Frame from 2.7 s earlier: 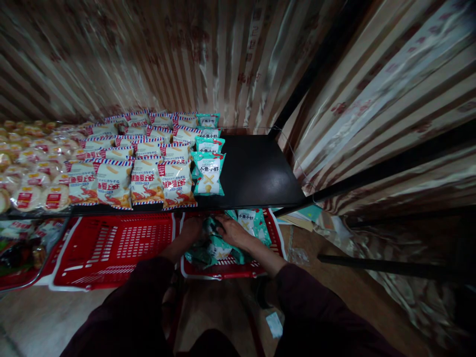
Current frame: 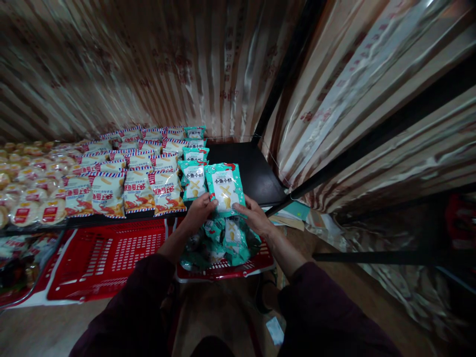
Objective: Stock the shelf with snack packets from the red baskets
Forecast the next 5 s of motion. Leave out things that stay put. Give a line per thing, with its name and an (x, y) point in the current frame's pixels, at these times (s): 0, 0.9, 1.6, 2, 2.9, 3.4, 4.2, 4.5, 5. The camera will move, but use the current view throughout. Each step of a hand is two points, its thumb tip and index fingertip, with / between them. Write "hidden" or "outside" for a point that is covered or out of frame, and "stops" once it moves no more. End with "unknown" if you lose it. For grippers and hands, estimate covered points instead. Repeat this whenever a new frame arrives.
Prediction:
teal and white snack packet: (225, 189) (229, 184) (214, 185) (212, 189) (215, 192) (220, 196) (225, 187) (216, 186) (201, 191)
left hand: (220, 202)/(221, 197) (217, 196)/(220, 183) (214, 193)/(219, 194) (207, 191)/(215, 188) (207, 190)/(219, 189) (212, 192)/(224, 187) (216, 201)/(215, 185) (204, 199)/(205, 185) (190, 202)/(190, 190)
right hand: (235, 205)/(229, 194) (231, 208)/(230, 194) (214, 222)/(221, 195) (230, 208)/(225, 194) (234, 204)/(231, 192) (236, 204)/(229, 197) (231, 206)/(228, 201) (223, 203)/(223, 196) (212, 201)/(210, 198)

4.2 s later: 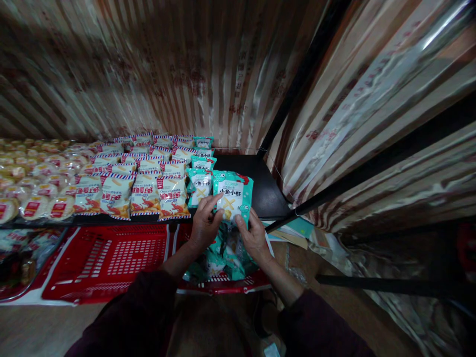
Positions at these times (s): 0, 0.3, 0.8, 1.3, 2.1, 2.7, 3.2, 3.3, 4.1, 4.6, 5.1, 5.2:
teal and white snack packet: (231, 197) (223, 195) (207, 199) (204, 196) (203, 194) stops
left hand: (222, 211)/(222, 195) (210, 207)/(212, 194) (196, 209)/(197, 197) (196, 207)/(196, 194) (196, 205)/(196, 191) (200, 207)/(200, 194) (200, 206)/(200, 193) (200, 206)/(199, 193) (200, 212)/(199, 198) stops
right hand: (237, 217)/(233, 211) (229, 213)/(228, 206) (217, 210)/(215, 207) (214, 206)/(213, 202) (212, 204)/(216, 194) (208, 204)/(216, 191) (208, 203)/(219, 187) (208, 203)/(220, 186) (208, 206)/(218, 189) (210, 202)/(214, 191) (208, 205)/(219, 190) (208, 206)/(219, 191)

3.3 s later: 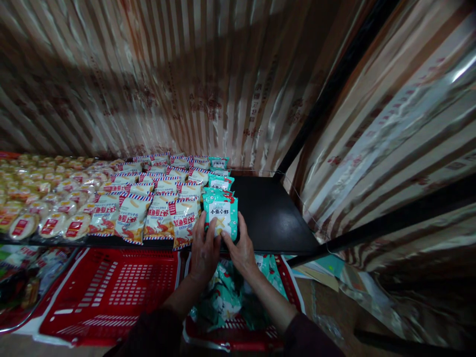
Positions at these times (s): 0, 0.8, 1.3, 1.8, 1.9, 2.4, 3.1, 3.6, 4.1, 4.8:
teal and white snack packet: hidden hidden hidden hidden hidden hidden (254, 282) (252, 283) (260, 295) (267, 292)
left hand: (217, 235)/(217, 220) (216, 242)/(216, 226) (217, 241)/(217, 225) (217, 242)/(216, 226) (218, 243)/(218, 227) (232, 291)/(238, 291) (232, 281)/(233, 263) (245, 285)/(243, 265) (255, 283)/(250, 276) (267, 279)/(259, 265)
right hand: (225, 232)/(238, 213) (225, 235)/(235, 216) (227, 231)/(230, 217) (225, 234)/(236, 217) (225, 236)/(236, 218) (245, 254)/(239, 249) (258, 266)/(256, 257) (255, 263)/(255, 253) (264, 266)/(262, 268) (272, 259)/(269, 259)

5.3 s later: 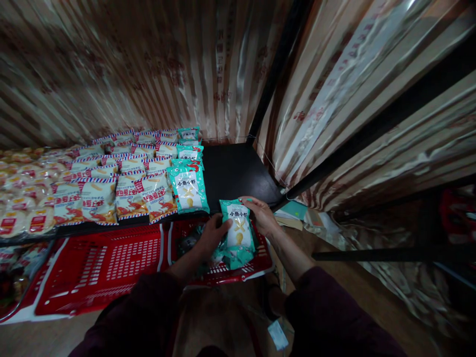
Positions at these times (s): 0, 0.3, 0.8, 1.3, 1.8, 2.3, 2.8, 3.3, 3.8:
teal and white snack packet: (238, 225) (234, 209) (219, 196) (224, 191) (234, 196) (223, 199) (222, 200) (224, 200) (233, 198)
left hand: (233, 220)/(230, 219) (226, 208)/(226, 208) (211, 197)/(208, 190) (212, 202)/(211, 188) (236, 208)/(231, 184) (233, 211)/(229, 191) (224, 211)/(228, 195) (235, 206)/(224, 188) (230, 206)/(222, 188)
right hand: (242, 200)/(240, 200) (246, 200)/(235, 198) (235, 211)/(227, 195) (239, 206)/(236, 185) (235, 216)/(242, 187) (237, 220)/(232, 198) (241, 213)/(238, 195) (240, 210)/(234, 195) (233, 211)/(238, 191)

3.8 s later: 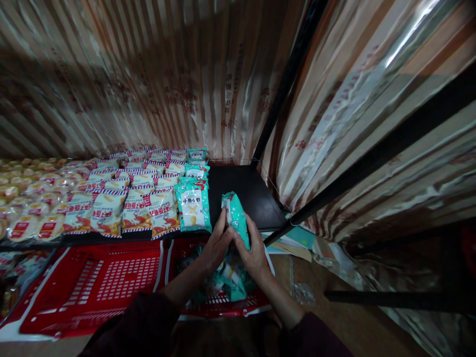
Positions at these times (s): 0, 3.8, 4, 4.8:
teal and white snack packet: (236, 219) hidden (215, 159) (215, 159)

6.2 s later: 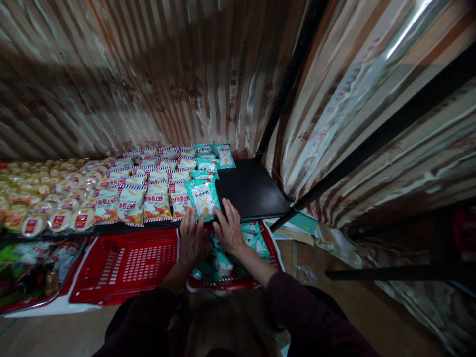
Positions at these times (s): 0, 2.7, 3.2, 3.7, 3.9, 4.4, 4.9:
teal and white snack packet: hidden (226, 250) (224, 250) (221, 247) (224, 249) (247, 252) (249, 244)
left hand: (204, 230)/(204, 216) (229, 245)/(226, 237) (218, 242)/(214, 231) unknown
right hand: (216, 223)/(214, 208) (229, 249)/(221, 241) unknown

